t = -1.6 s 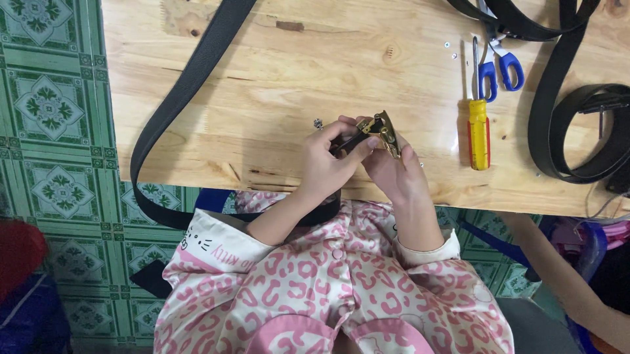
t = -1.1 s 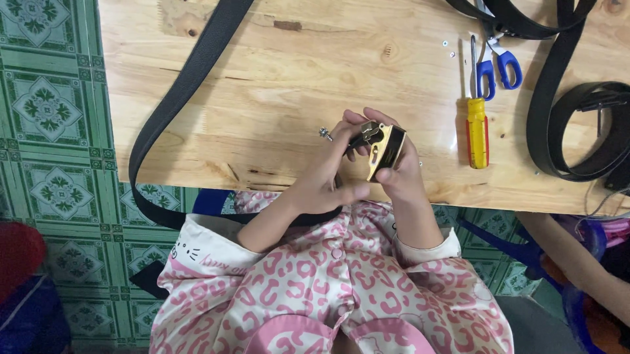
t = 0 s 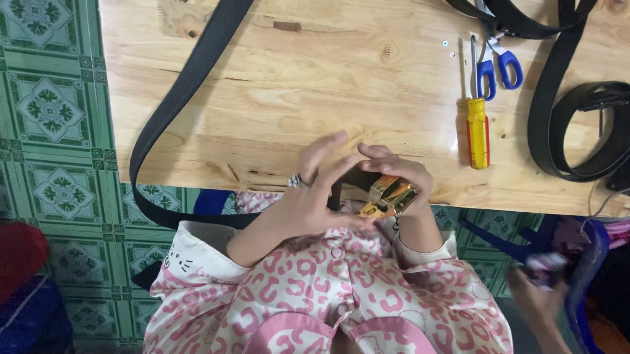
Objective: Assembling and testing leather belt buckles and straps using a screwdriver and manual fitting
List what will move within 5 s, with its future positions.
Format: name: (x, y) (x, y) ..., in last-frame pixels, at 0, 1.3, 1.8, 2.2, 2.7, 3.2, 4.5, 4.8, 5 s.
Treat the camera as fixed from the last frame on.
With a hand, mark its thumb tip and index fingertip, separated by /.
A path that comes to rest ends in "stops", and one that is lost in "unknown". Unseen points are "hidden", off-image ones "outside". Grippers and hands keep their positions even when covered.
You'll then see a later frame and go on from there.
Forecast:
gold and black belt buckle: (388, 197) (378, 121) (375, 145) (384, 132) (491, 86) (374, 151) (365, 151) (385, 133) (386, 127)
left hand: (377, 221)/(370, 167) (352, 154)/(352, 138) (373, 176)/(371, 120) (375, 178)/(366, 106) (292, 254)/(294, 241) (358, 188)/(357, 116) (356, 163)/(362, 123) (369, 161)/(366, 129) (373, 162)/(372, 143)
right hand: (375, 209)/(377, 170) (367, 132)/(381, 109) (371, 168)/(375, 115) (382, 137)/(391, 106) (495, 98)/(468, 97) (369, 166)/(386, 116) (358, 191)/(379, 147) (408, 165)/(387, 127) (408, 148)/(386, 119)

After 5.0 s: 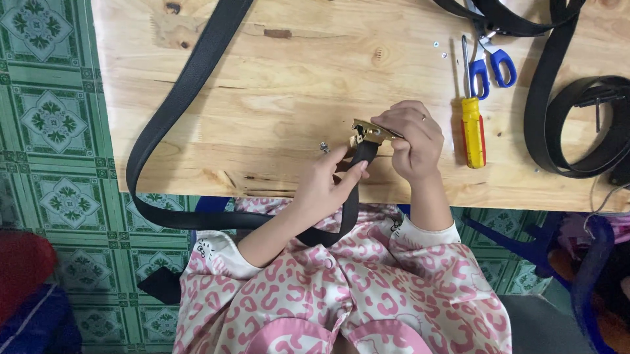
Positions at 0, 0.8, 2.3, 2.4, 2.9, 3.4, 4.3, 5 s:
gold and black belt buckle: (375, 132) (364, 141) (383, 93) (384, 93) (394, 91) (400, 86) (401, 93) (426, 53)
black leather belt strap: (135, 167) (137, 166) (143, 138) (145, 136) (149, 131) (151, 132) (149, 137) (154, 127)
left hand: (365, 166)/(365, 147) (366, 154)/(355, 160) (387, 127)/(370, 107) (387, 116)/(368, 111) (393, 127)/(378, 121) (390, 139)/(383, 125) (380, 126)/(382, 119) (371, 99)/(389, 114)
right hand: (397, 153)/(376, 124) (368, 158)/(373, 137) (417, 87)/(411, 94) (418, 88)/(408, 93) (425, 71)/(403, 73) (415, 69)/(379, 74) (442, 74)/(431, 67) (460, 34)/(429, 30)

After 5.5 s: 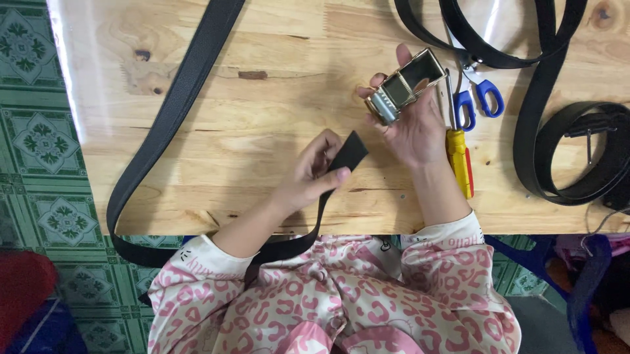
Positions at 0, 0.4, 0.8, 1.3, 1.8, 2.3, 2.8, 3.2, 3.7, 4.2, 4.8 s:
gold and black belt buckle: (405, 86) (403, 91) (386, 118) (401, 121) (393, 110) (398, 96) (416, 79) (411, 80) (409, 83) (412, 85) (403, 122)
black leather belt strap: (117, 200) (108, 221) (107, 239) (120, 222) (119, 216) (119, 215) (117, 224) (109, 244) (118, 234) stops
left hand: (350, 176)/(338, 165) (305, 221)/(294, 192) (328, 225)/(310, 194) (365, 204)/(352, 177) (356, 202)/(349, 181) (348, 194)/(334, 161) (219, 24)/(230, 8) (283, 136)/(297, 130) (311, 145)/(317, 136) (398, 231)/(389, 187) (347, 193)/(342, 174)
right hand: (428, 90)/(401, 53) (433, 86)/(401, 52) (416, 111)/(383, 74) (432, 116)/(405, 76) (422, 107)/(392, 81) (422, 94)/(396, 66) (438, 79)/(418, 51) (443, 74)/(405, 61) (441, 77)/(400, 70) (444, 81)/(399, 70) (441, 117)/(405, 77)

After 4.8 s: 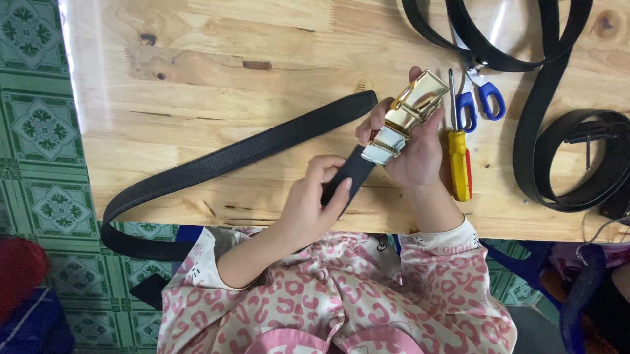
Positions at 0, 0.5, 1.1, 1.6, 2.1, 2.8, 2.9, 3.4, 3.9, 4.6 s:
gold and black belt buckle: (407, 115) (414, 138) (391, 108) (392, 135) (390, 128) (417, 122) (414, 138) (418, 209) (384, 185) (405, 231)
black leather belt strap: (114, 207) (116, 208) (122, 205) (122, 205) (121, 206) (116, 215) (113, 218) (98, 242) stops
left hand: (347, 184)/(344, 164) (353, 194)/(352, 177) (356, 186)/(356, 170) (349, 193)/(356, 154) (347, 195)/(364, 158) (359, 211)/(347, 183) (361, 221)/(348, 198) (350, 266)/(341, 242) (347, 266)/(347, 252) (358, 279)/(344, 247)
right hand: (445, 111)/(411, 69) (452, 145)/(426, 98) (418, 99)/(374, 92) (423, 135)/(394, 92) (410, 154)/(398, 102) (445, 113)/(415, 79) (439, 128)/(410, 91) (457, 212)/(433, 167) (408, 173)/(382, 182) (445, 228)/(429, 189)

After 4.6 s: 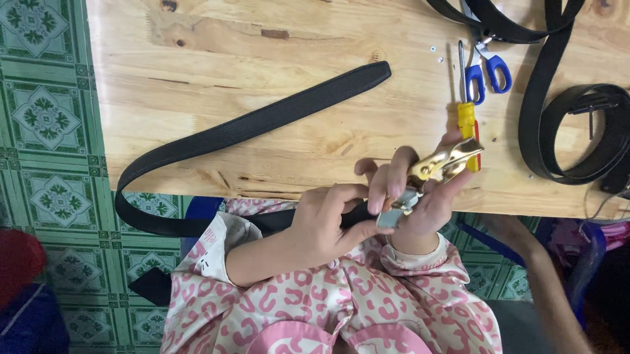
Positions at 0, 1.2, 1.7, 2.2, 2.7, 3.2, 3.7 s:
gold and black belt buckle: (428, 177) (448, 251) (431, 201) (424, 199) (403, 200) (392, 231) (401, 215)
black leather belt strap: (126, 177) (138, 167) (135, 170) stops
left hand: (381, 225)/(367, 195) (373, 240)/(367, 245) (365, 221)/(356, 201) (372, 219)/(372, 206) (366, 220)/(359, 206) (358, 227)/(343, 213) (356, 220)/(342, 204)
right hand: (467, 173)/(454, 131) (453, 266)/(455, 273) (472, 214)/(452, 168) (462, 228)/(394, 189) (445, 223)/(376, 187) (428, 262)/(372, 205) (445, 239)/(377, 197)

